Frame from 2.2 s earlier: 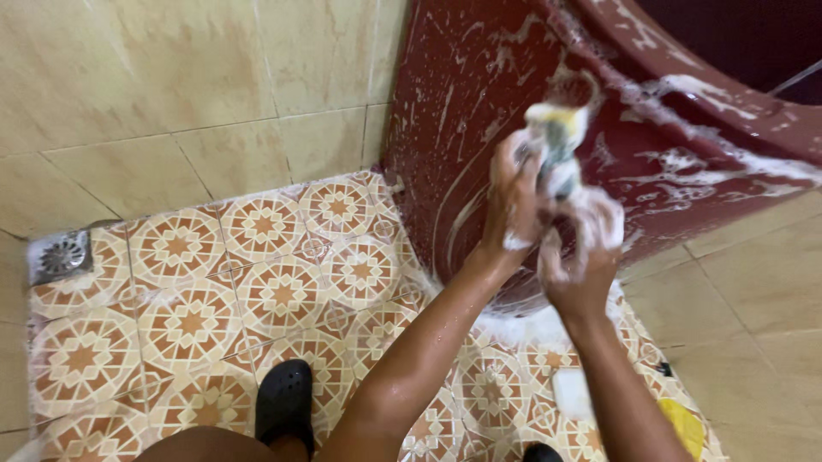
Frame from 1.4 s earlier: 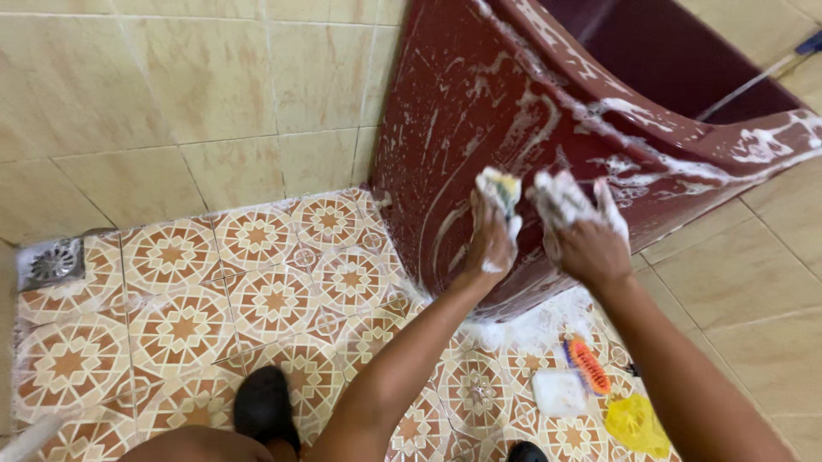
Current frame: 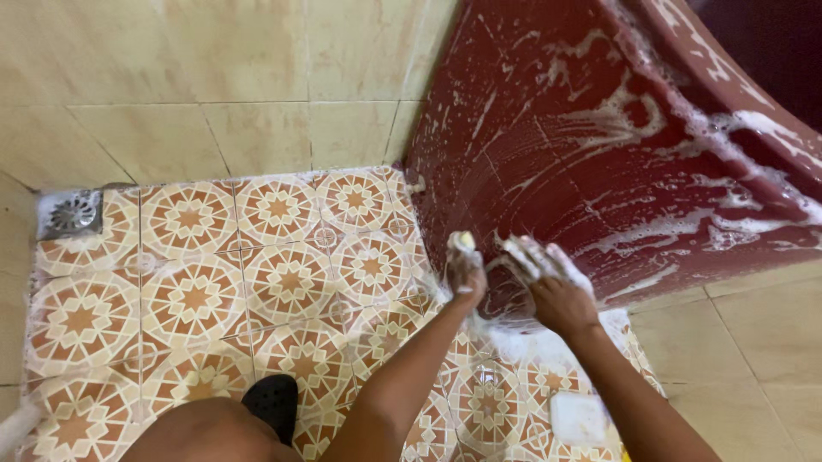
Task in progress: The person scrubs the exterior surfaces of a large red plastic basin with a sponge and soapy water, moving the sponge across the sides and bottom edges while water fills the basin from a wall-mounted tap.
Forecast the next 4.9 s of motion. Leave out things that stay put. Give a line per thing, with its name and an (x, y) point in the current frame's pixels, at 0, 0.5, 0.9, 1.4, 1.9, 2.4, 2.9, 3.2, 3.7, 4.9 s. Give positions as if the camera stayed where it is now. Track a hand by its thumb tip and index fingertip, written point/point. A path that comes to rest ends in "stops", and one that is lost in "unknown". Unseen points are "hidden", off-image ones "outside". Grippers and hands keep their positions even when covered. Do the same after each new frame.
soapy yellow and green sponge: (462, 244) (501, 193) (446, 235) (440, 235) (544, 113) (460, 192) (438, 223) (430, 211) (427, 219) (468, 226)
left hand: (466, 249)/(459, 237) (486, 209)/(487, 180) (447, 250)/(442, 236) (448, 242)/(443, 234) (539, 148)/(540, 128) (468, 203)/(456, 193) (437, 222)/(434, 225) (420, 206)/(423, 210) (408, 219)/(419, 215) (494, 237)/(486, 230)
right hand: (533, 297)/(534, 283) (511, 224)/(508, 180) (473, 269)/(465, 235) (478, 263)/(468, 232) (516, 146)/(516, 95) (500, 218)/(497, 180) (489, 246)/(485, 211) (491, 248)/(487, 211) (490, 244)/(485, 211) (547, 241)/(537, 194)

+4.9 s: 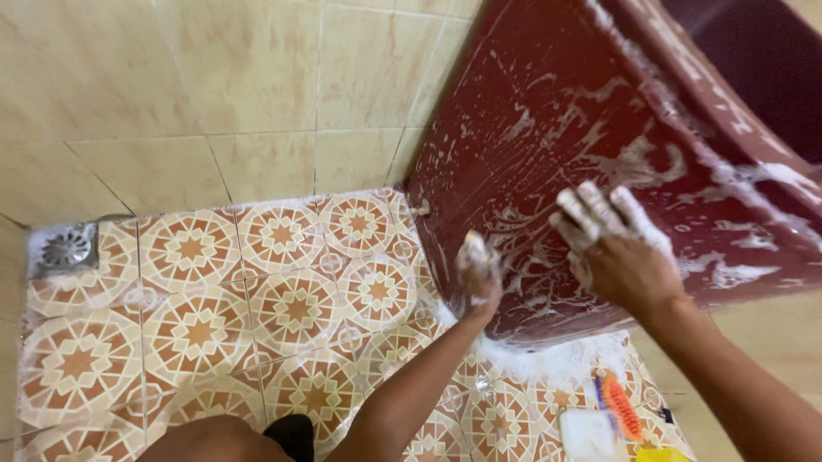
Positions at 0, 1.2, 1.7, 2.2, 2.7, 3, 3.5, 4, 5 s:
soapy yellow and green sponge: (474, 248) (513, 157) (586, 242) (706, 310) (805, 276) (763, 273) outside (753, 277) (679, 289)
left hand: (501, 258)/(491, 251) (535, 205)/(517, 166) (593, 299)/(606, 265) (663, 203)/(724, 188) (752, 229)/(820, 220) (794, 248)/outside (767, 237)/(779, 231) (770, 237)/(780, 230) outside
right hand: (567, 261)/(553, 217) (538, 279)/(540, 235) (596, 302)/(596, 261) (679, 310)/(713, 306) (765, 270)/(805, 283) (686, 273)/(717, 270) (811, 259)/(789, 231) (703, 274)/(723, 276) (669, 292)/(671, 284)

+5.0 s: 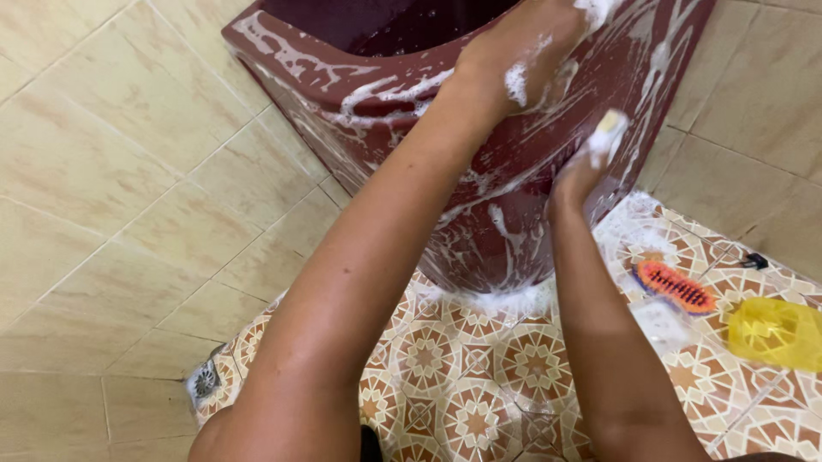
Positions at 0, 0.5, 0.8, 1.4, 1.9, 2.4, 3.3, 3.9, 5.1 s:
soapy yellow and green sponge: (608, 131) (577, 164) (576, 80) outside (621, 87) (559, 183) outside outside (280, 111)
left hand: (558, 64)/(565, 45) (548, 63)/(557, 51) (565, 58)/outside outside (587, 86)/(625, 37) (493, 226)/(532, 195) outside (601, 74)/(607, 39) (314, 153)/(290, 121)
right hand: (597, 142)/(600, 130) (556, 177)/(574, 168) (534, 141)/(573, 122) outside (584, 120)/(600, 108) (541, 201)/(553, 187) outside (642, 24)/(647, 1) (331, 126)/(301, 114)

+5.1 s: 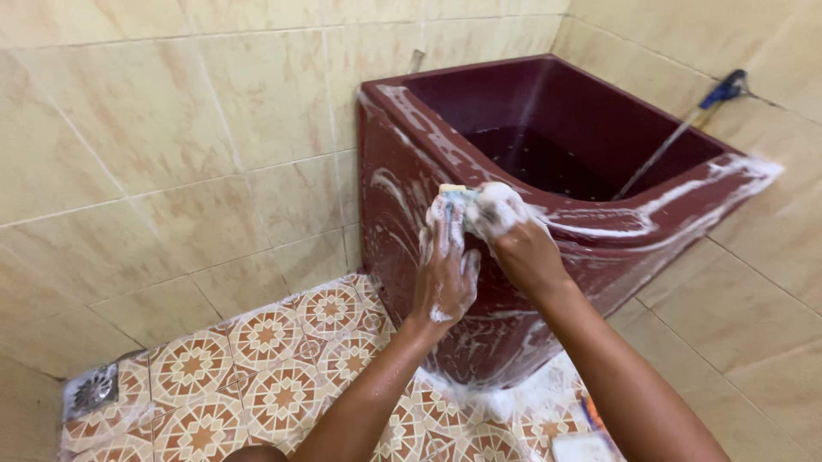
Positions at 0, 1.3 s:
soapy yellow and green sponge: (459, 201) (464, 223)
left hand: (476, 246)/(456, 210) (480, 260)/(476, 237)
right hand: (497, 231)/(478, 213) (502, 264)/(493, 250)

